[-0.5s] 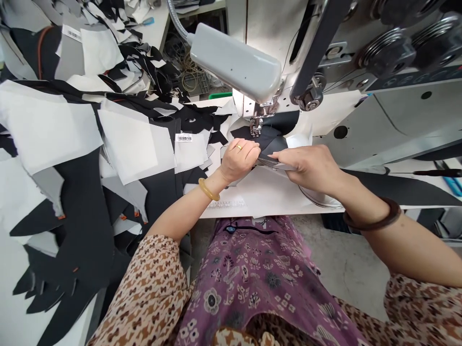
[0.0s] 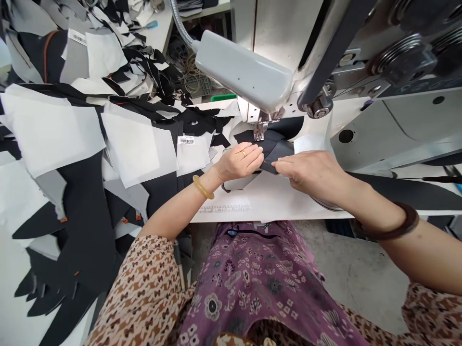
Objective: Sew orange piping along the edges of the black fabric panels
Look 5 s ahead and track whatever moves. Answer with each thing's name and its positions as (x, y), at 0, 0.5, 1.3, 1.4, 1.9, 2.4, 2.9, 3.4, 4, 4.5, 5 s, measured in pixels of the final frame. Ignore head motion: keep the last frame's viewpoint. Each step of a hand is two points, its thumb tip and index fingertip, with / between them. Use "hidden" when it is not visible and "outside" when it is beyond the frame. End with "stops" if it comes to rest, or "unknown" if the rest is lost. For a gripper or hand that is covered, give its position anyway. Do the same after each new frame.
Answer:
black fabric panel with white backing and orange piping: (280, 152) (282, 146) (284, 166) (284, 166) (283, 147) (282, 145) (287, 145) (301, 178) (314, 196) (299, 184) (293, 181)
left hand: (259, 158)/(262, 159) (257, 154)/(262, 151) (264, 146)/(256, 147) (263, 145)/(256, 147) (260, 148)/(258, 147) (256, 154)/(263, 153) (254, 149)/(256, 150) (257, 152)/(256, 156) (258, 150)/(257, 153) (254, 151)/(260, 151) (261, 149)/(258, 150)
right hand: (299, 171)/(291, 177) (296, 160)/(287, 167) (284, 141)/(280, 144) (285, 142)/(280, 144) (281, 159)/(276, 166) (283, 159)/(281, 168) (274, 158)/(274, 166) (286, 189)/(284, 184) (294, 182)/(296, 176) (281, 165)/(276, 171) (296, 162)/(288, 165)

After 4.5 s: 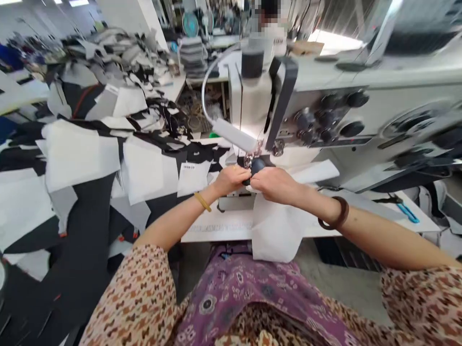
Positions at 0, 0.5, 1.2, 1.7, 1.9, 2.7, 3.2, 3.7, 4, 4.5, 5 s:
black fabric panel with white backing and orange piping: (278, 202) (273, 199) (271, 189) (274, 197) (274, 199) (274, 197) (276, 190) (282, 212) (288, 201) (280, 207) (275, 198)
right hand: (263, 186)/(261, 191) (274, 185)/(269, 187) (266, 187)/(267, 194) (269, 180)/(264, 182) (264, 179)/(262, 183) (257, 185)/(257, 191) (271, 207)/(268, 207) (269, 198)/(271, 195) (281, 192)/(278, 190) (269, 196)/(263, 201) (275, 196)/(269, 200)

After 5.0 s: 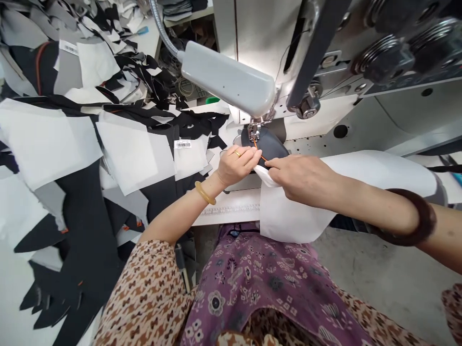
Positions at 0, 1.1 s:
right hand: (292, 175)/(284, 181) (271, 172)/(267, 181)

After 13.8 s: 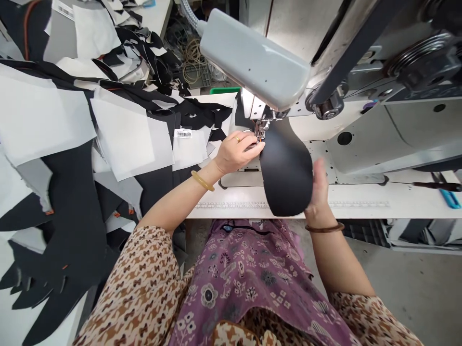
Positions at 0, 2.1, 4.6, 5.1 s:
black fabric panel with white backing and orange piping: (283, 165) (271, 125) (285, 129) (253, 116)
left hand: (257, 147)/(262, 148) (245, 114)/(254, 112) unknown

